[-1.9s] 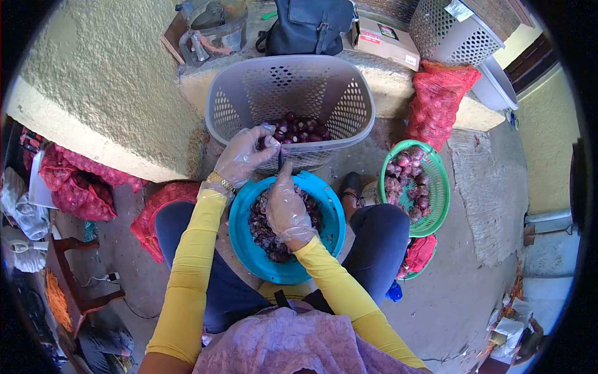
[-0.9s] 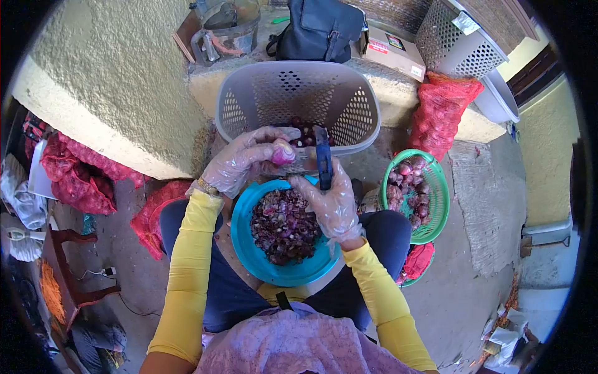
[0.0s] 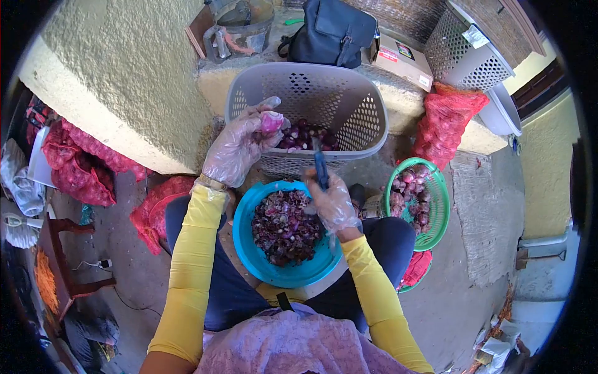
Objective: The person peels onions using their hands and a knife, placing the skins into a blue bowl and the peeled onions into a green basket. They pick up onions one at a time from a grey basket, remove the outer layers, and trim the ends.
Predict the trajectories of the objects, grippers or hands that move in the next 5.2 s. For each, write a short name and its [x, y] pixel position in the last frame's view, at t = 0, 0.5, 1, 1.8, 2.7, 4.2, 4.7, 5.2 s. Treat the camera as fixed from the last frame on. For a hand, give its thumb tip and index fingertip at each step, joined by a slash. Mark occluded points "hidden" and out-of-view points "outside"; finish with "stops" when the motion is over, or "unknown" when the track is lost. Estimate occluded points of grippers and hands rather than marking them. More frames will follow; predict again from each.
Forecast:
blue-handled knife: [320, 163] [310, 134] [309, 173] [338, 141] [329, 161] [310, 164] [329, 164] [323, 131]
small purple onion: [270, 122] [265, 114] [267, 113] [309, 144] [303, 148] [302, 154] [293, 141] [289, 132]
left hand: [261, 116]/[274, 104] [253, 110]/[267, 96] [250, 106]/[270, 99] [307, 141]/[313, 125] [306, 160]/[306, 137] [303, 167]/[309, 144] [295, 147]/[298, 121] [272, 112]/[301, 119]
right hand: [301, 183]/[306, 177] [287, 153]/[293, 145] [298, 186]/[301, 189] [320, 151]/[319, 151] [326, 176]/[324, 169] [304, 185]/[318, 167] [328, 185]/[326, 176] [304, 148]/[321, 142]

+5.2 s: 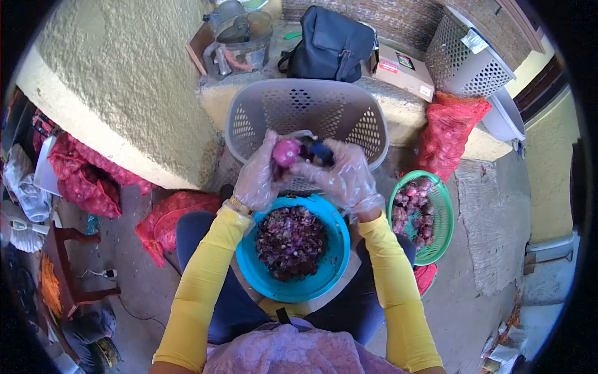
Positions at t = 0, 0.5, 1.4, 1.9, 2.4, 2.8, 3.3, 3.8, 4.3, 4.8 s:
blue-handled knife: [318, 151] [311, 154] [312, 171] [310, 175] [310, 181] stops
small purple onion: [286, 152] [289, 155] [290, 175] [290, 181] [289, 187] stops
left hand: [268, 133]/[297, 139] [270, 128]/[301, 143] [292, 142]/[303, 170] [295, 148]/[304, 175] [302, 162]/[310, 179] [300, 167]/[307, 178] [299, 169]/[309, 179] [301, 163]/[311, 174] [300, 163]/[310, 176] [300, 163]/[294, 184]
right hand: [298, 170]/[316, 162] [292, 171]/[302, 148] [299, 193]/[318, 170] [296, 199]/[318, 173] [297, 202]/[319, 177] [295, 203]/[316, 177] [295, 203]/[319, 182] [296, 200]/[325, 180] [296, 200]/[323, 178] [297, 203]/[313, 177]

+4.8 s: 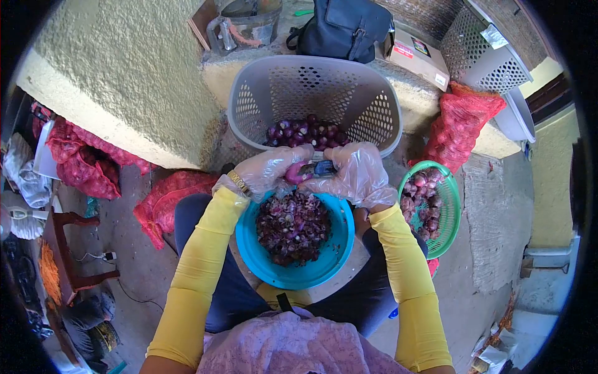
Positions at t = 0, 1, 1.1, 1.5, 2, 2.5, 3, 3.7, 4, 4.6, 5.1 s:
blue-handled knife: [320, 168] [320, 169] [319, 169] [320, 186] [321, 189] [326, 186] [338, 157] [330, 163] [330, 177] [327, 181] [327, 182]
small purple onion: [296, 172] [297, 166] [297, 166] [295, 160] [295, 158] [295, 154] [300, 160] [297, 151] [292, 140] hidden hidden
left hand: [309, 146]/[302, 169] [307, 138]/[314, 159] [307, 136]/[313, 156] [299, 135]/[307, 142] [297, 135]/[304, 147] [300, 132]/[305, 140] [305, 139]/[315, 149] [300, 123]/[315, 141] [286, 116]/[300, 130] [297, 137]/[304, 134] [299, 187]/[313, 174]
right hand: [304, 190]/[323, 162] [304, 183]/[316, 174] [303, 183]/[314, 172] [311, 207]/[331, 185] [311, 206]/[330, 182] [316, 208]/[334, 182] [316, 177]/[321, 166] [318, 182]/[318, 177] [319, 203]/[315, 188] [334, 191]/[333, 183] [338, 192]/[334, 174]

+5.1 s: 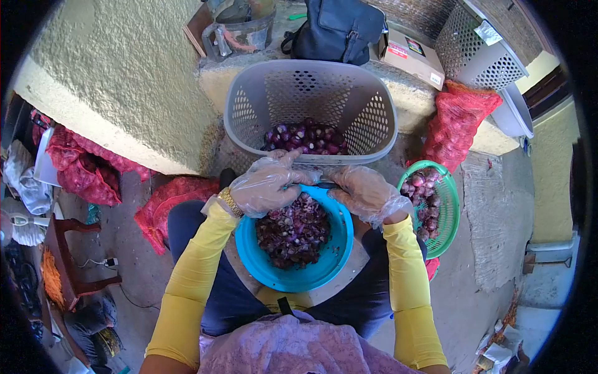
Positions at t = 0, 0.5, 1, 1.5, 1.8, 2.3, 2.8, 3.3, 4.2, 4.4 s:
blue-handled knife: [322, 185] [324, 190] [445, 148] [444, 206] [436, 194] [445, 196] [447, 179] [451, 175] [344, 148] [346, 148]
left hand: [294, 191]/[308, 177] [297, 209]/[296, 190] [307, 218]/[307, 202] [308, 220]/[303, 199] [310, 220]/[305, 201] [307, 221]/[302, 200] [305, 219]/[303, 198] [308, 216]/[308, 195] [319, 186]/[321, 139] [312, 178]/[312, 135]
right hand: [334, 194]/[330, 177] [339, 200]/[343, 196] [449, 162]/[434, 164] [430, 210]/[434, 218] [418, 196]/[421, 198] [433, 194]/[434, 202] [431, 174]/[440, 176] [435, 169]/[439, 171] [325, 164]/[322, 159] [322, 162]/[321, 156]

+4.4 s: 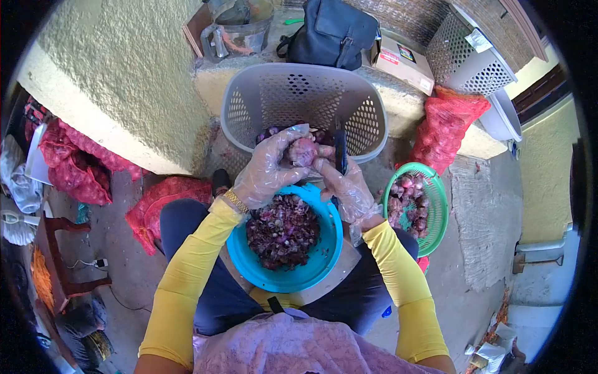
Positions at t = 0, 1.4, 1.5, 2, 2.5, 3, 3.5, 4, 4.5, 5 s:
blue-handled knife: [340, 148] [328, 176] [322, 178] [321, 170] [316, 168] [317, 167] [316, 168] [313, 167] [311, 169] [310, 183]
left hand: [308, 175]/[309, 134] [297, 167]/[303, 135] [299, 170]/[304, 139] [303, 171]/[309, 141] [302, 171]/[311, 142] [302, 169]/[311, 144] [302, 169]/[310, 144] [303, 170]/[312, 144] [304, 171]/[312, 145] [299, 170]/[301, 141]
right hand: [318, 160]/[316, 155] [326, 196]/[325, 184] [321, 199]/[323, 184] [319, 189]/[325, 181] [313, 189]/[320, 185] [313, 190]/[320, 184] [312, 187]/[318, 185] [307, 188]/[314, 187] [305, 190]/[310, 187] [312, 206]/[324, 191]

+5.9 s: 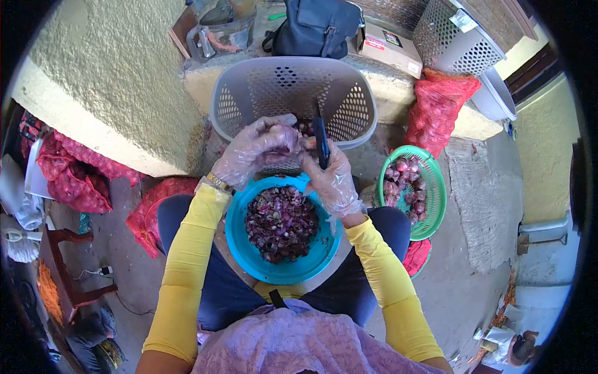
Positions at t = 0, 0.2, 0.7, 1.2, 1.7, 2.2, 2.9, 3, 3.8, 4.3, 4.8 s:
blue-handled knife: [320, 137] [325, 142] [318, 128] [314, 125] [319, 127] [321, 133] [315, 133] [316, 132] [319, 142] [319, 154] [313, 151]
red onion with papery skin: [283, 141] [274, 135] [278, 132] [293, 139] [301, 142] [304, 145] [303, 146] [304, 146] [288, 131] [298, 139] [295, 139]
left hand: [281, 133]/[289, 122] [267, 119]/[281, 120] [268, 115]/[287, 118] [279, 123]/[297, 122] [283, 130]/[289, 126] [279, 209]/[289, 178] [296, 166]/[304, 121] [297, 168]/[307, 123] [290, 145]/[291, 112] [304, 153]/[304, 127] [300, 151]/[301, 125]
right hand: [298, 159]/[306, 147] [303, 168]/[312, 161] [314, 149]/[311, 150] [287, 148]/[299, 131] [296, 147]/[301, 135] [314, 141]/[304, 142] [315, 132]/[300, 147] [318, 130]/[301, 149] [311, 155]/[308, 153] [315, 176]/[327, 153] [313, 175]/[323, 152]

